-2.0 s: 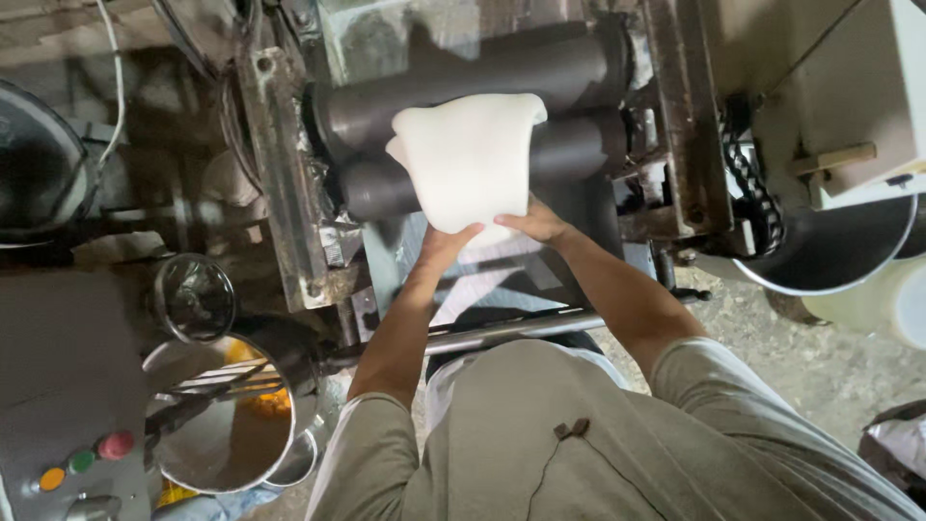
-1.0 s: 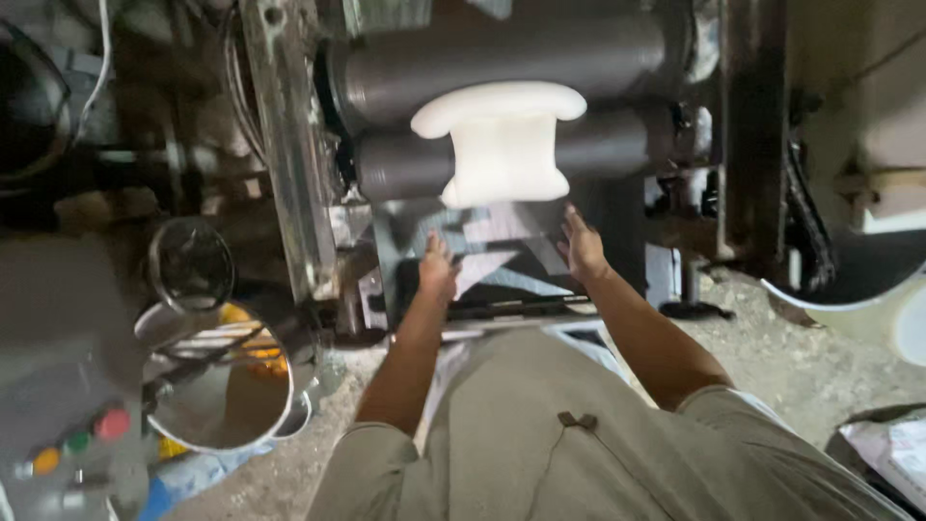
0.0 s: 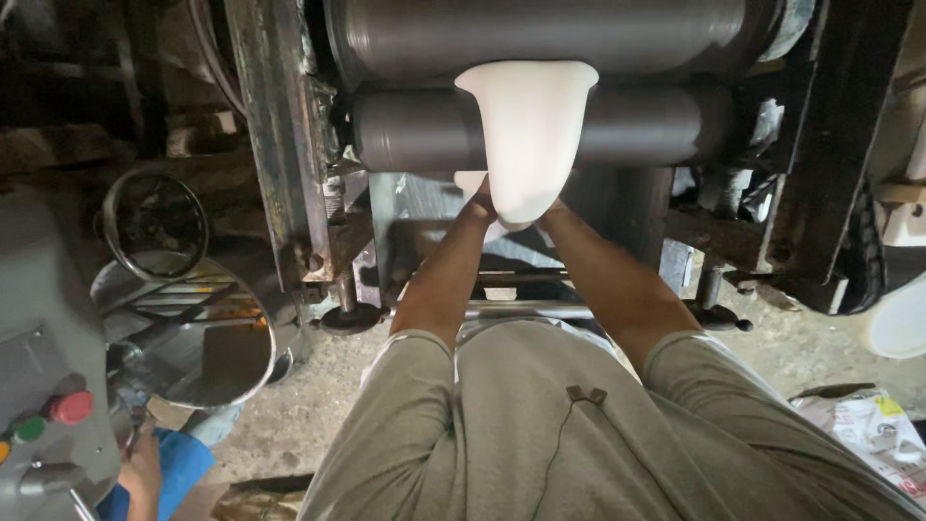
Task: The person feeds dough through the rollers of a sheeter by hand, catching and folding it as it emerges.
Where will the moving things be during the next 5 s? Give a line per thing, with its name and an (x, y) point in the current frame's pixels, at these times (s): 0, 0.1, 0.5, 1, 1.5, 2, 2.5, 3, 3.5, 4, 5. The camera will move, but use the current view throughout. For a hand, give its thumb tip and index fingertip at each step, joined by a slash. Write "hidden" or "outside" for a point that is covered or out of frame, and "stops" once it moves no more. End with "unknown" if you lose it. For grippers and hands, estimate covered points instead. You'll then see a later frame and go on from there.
white dough sheet: (528, 137) (532, 135) (525, 115) (525, 128) (518, 143) (525, 139) (511, 75) (536, 71) (533, 118) (516, 145) (530, 128)
left hand: (526, 185)/(531, 149) (526, 184)/(528, 151) (507, 189)/(505, 163) (476, 169)/(498, 165) (474, 179)/(477, 173) (459, 155)/(400, 111) (502, 156)/(486, 120) (511, 61)/(502, 80) (448, 218)/(449, 213) (499, 166)/(508, 151) (488, 158)/(474, 159)
right hand: (533, 158)/(512, 156) (534, 161)/(512, 160) (550, 166)/(522, 168) (571, 158)/(539, 155) (560, 172)/(531, 176) (609, 176)/(601, 126) (529, 161)/(536, 123) (581, 95)/(564, 92) (642, 194)/(644, 182) (562, 148)/(535, 143) (553, 148)/(544, 150)

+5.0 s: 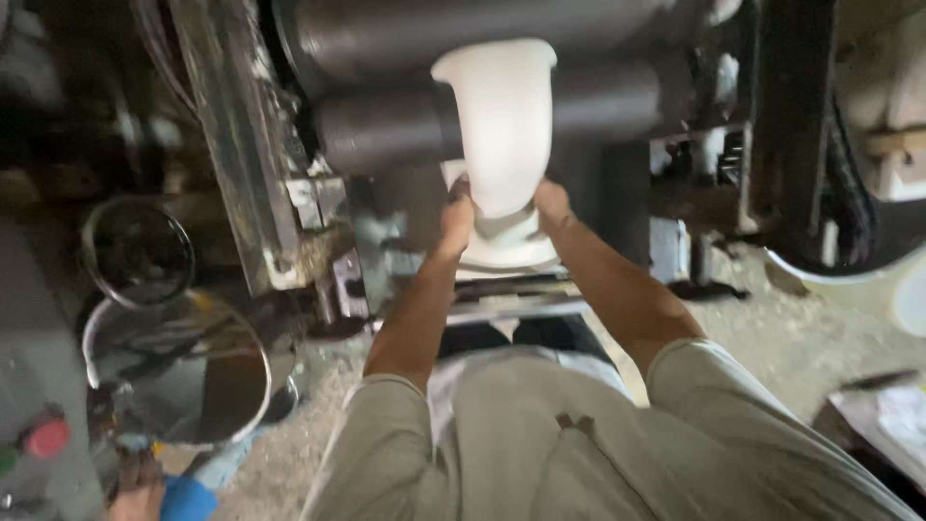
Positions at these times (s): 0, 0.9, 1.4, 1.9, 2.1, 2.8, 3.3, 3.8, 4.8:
white dough sheet: (502, 142) (511, 121) (474, 75) (491, 85) (501, 74) (488, 124) (506, 112) (514, 107) (501, 135)
left hand: (462, 172)/(451, 176) (462, 138)/(423, 106) (462, 141)/(455, 128) (429, 153)/(415, 130) (414, 215)/(418, 210) (479, 151)/(472, 135) (490, 134)/(490, 131) (479, 168)/(487, 164) (480, 242)/(501, 237)
right hand: (524, 156)/(517, 160) (595, 97)/(626, 67) (533, 140)/(523, 131) (567, 135)/(571, 119) (588, 187)/(578, 186) (525, 133)/(511, 132) (519, 111)/(505, 111) (525, 150)/(505, 152) (521, 243)/(516, 231)

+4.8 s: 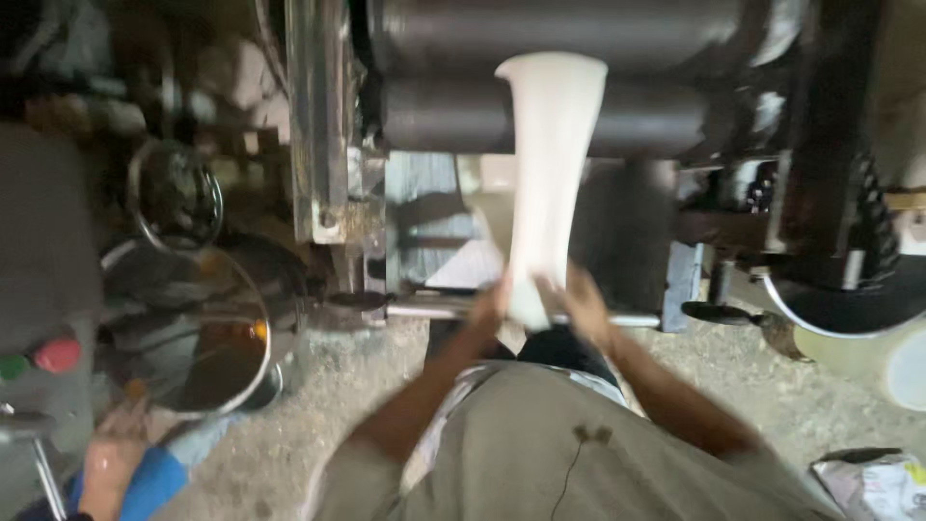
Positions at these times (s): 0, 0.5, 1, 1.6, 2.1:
white dough sheet: (547, 174) (564, 123) (541, 162) (541, 110) (550, 101)
left hand: (506, 270)/(523, 269) (490, 150)/(489, 136) (495, 184)/(484, 158) (527, 172)/(515, 143) (533, 115)/(538, 120)
right hand: (547, 277)/(542, 265) (570, 139)/(567, 121) (608, 184)/(580, 170) (581, 153)/(575, 142) (571, 124)/(574, 117)

